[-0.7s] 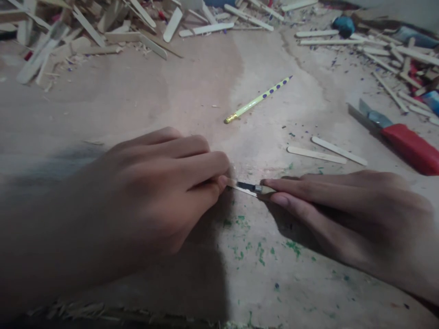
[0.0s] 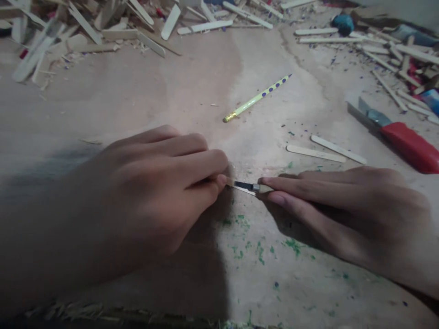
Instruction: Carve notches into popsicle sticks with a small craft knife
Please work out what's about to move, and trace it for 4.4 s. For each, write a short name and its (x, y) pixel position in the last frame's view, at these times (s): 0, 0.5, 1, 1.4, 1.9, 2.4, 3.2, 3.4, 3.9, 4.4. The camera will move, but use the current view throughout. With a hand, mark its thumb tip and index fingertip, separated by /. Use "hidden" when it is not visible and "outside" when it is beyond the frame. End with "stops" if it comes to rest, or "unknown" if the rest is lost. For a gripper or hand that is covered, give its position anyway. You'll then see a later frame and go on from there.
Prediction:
small craft knife: (263, 188) (263, 187) (265, 186) (283, 174) (285, 177) (289, 166) (283, 170) (282, 169) (282, 174) (274, 186)
notched popsicle stick: (238, 186) (239, 187) (241, 186) (245, 186) (246, 186) (246, 175) (233, 168) (239, 188) (247, 187) (250, 187)
left hand: (219, 179)/(205, 203) (221, 180)/(215, 199) (221, 181)/(210, 203) (231, 180)/(213, 200) (221, 182)/(218, 193) (207, 166)/(230, 171) (215, 162)/(223, 175) (243, 197)/(224, 207) (205, 175)/(235, 178) (221, 181)/(223, 186)
right hand: (271, 191)/(257, 202) (268, 192)/(263, 209) (271, 193)/(259, 194) (292, 176)/(273, 176) (292, 176)/(279, 178) (297, 165)/(281, 171) (289, 170)/(273, 180) (288, 170)/(272, 177) (289, 175)/(276, 180) (280, 192)/(268, 191)

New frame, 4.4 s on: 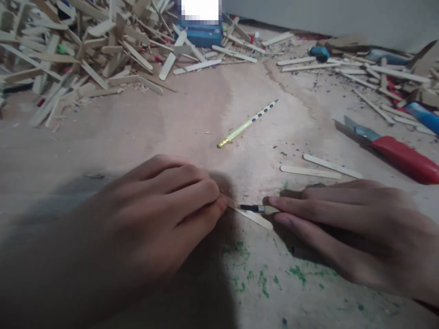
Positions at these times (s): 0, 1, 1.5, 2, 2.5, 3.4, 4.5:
small craft knife: (269, 209) (266, 211) (267, 213) (266, 215) (267, 219) (254, 225) (261, 222)
notched popsicle stick: (244, 212) (247, 215) (240, 213) (232, 213) (236, 209) (230, 216) (231, 218)
left hand: (214, 209)/(219, 210) (208, 224)/(224, 216) (208, 223)/(218, 229) (206, 216)/(212, 235) (223, 230)/(233, 224) (233, 250)/(245, 192) (235, 244)/(246, 191)
right hand: (275, 216)/(263, 214) (271, 217)/(262, 216) (273, 221)/(259, 215) (275, 222)/(259, 219) (273, 225)/(260, 223) (262, 232)/(250, 227) (266, 230)/(253, 226)

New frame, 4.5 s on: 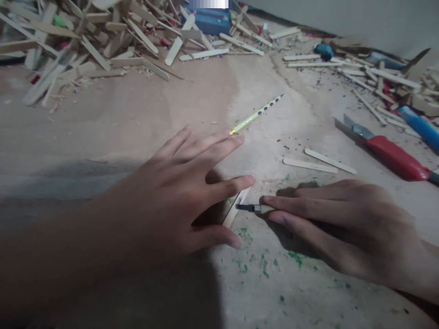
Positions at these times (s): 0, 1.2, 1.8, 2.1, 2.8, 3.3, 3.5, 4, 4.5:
small craft knife: (265, 209) (266, 209) (272, 205) (285, 203) (288, 198) (277, 203) (277, 205) (277, 202) (276, 201)
notched popsicle stick: (236, 206) (237, 204) (238, 204) (242, 214) (243, 215) (242, 215) (242, 216) (234, 215) (243, 206)
left hand: (238, 230)/(251, 181) (235, 232)/(248, 180) (242, 236)/(247, 180) (252, 269)/(255, 189) (213, 194)/(225, 171) (223, 224)/(247, 192) (226, 230)/(251, 193) (202, 193)/(241, 190) (183, 186)/(212, 197)
right hand: (270, 216)/(257, 213) (270, 215)/(260, 216) (279, 210)/(265, 205) (296, 207)/(272, 204) (299, 204)/(276, 197) (282, 207)/(276, 208) (285, 209)/(276, 207) (281, 204)/(268, 201) (281, 203)/(268, 197)

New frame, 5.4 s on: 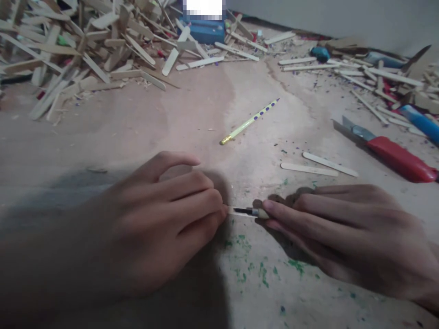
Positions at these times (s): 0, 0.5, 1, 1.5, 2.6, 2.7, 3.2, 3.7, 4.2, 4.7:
small craft knife: (262, 213) (260, 213) (262, 212) (264, 214) (259, 212) (257, 211) (281, 205) (270, 204) (271, 213) (267, 215)
notched popsicle stick: (237, 212) (237, 212) (234, 211) (238, 212) (238, 211) (237, 211) (240, 209) (232, 215) (245, 218) (241, 216)
left hand: (223, 207)/(218, 224) (222, 211)/(217, 231) (224, 205)/(212, 232) (222, 209)/(215, 226) (219, 207)/(209, 230) (219, 207)/(208, 230) (230, 263)/(214, 239) (236, 245)/(228, 237) (216, 209)/(226, 208) (224, 217)/(221, 229)
right hand: (268, 221)/(259, 211) (268, 220)/(272, 243) (270, 222)/(256, 213) (267, 218)/(255, 220) (268, 219)/(264, 224) (267, 220)/(261, 223) (284, 213)/(267, 212) (276, 210)/(263, 205) (277, 218)/(260, 210) (272, 218)/(266, 211)

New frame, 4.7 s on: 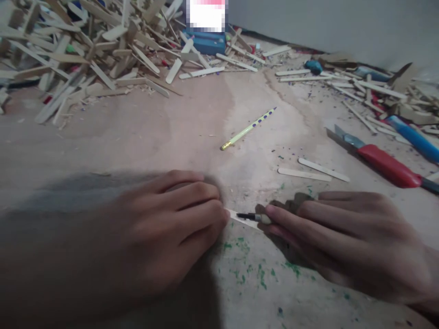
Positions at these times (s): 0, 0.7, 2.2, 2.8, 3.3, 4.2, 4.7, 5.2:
small craft knife: (264, 218) (265, 219) (261, 218) (258, 218) (262, 217) (253, 220) (260, 220) (258, 216)
notched popsicle stick: (240, 218) (241, 220) (238, 220) (239, 219) (241, 220) (230, 217) (239, 219) (239, 217)
left hand: (224, 219)/(221, 232) (229, 228)/(217, 235) (231, 234)/(215, 231) (227, 235)/(214, 230) (224, 235)/(212, 235) (256, 282)/(272, 245) (219, 228)/(226, 226) (221, 227)/(217, 229)
right hand: (269, 221)/(263, 214) (270, 225)/(258, 223) (264, 225)/(257, 218) (266, 221)/(252, 213) (268, 225)/(254, 215) (274, 230)/(252, 213) (273, 224)/(250, 213) (272, 228)/(256, 220)

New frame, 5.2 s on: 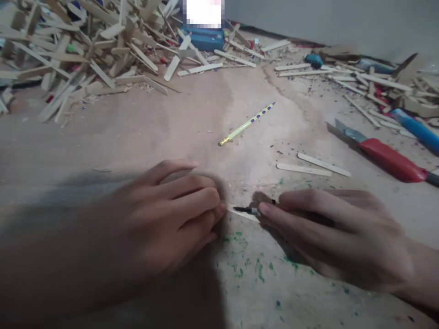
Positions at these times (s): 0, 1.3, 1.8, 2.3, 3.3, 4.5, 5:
small craft knife: (257, 211) hidden (267, 215) (265, 201) (268, 214) (255, 209) (256, 210)
left hand: (219, 221)/(216, 224) (219, 213)/(214, 231) (220, 222)/(210, 236) (221, 222)/(216, 229) (224, 286)/(222, 251) (212, 220)/(220, 227) (213, 219)/(220, 224)

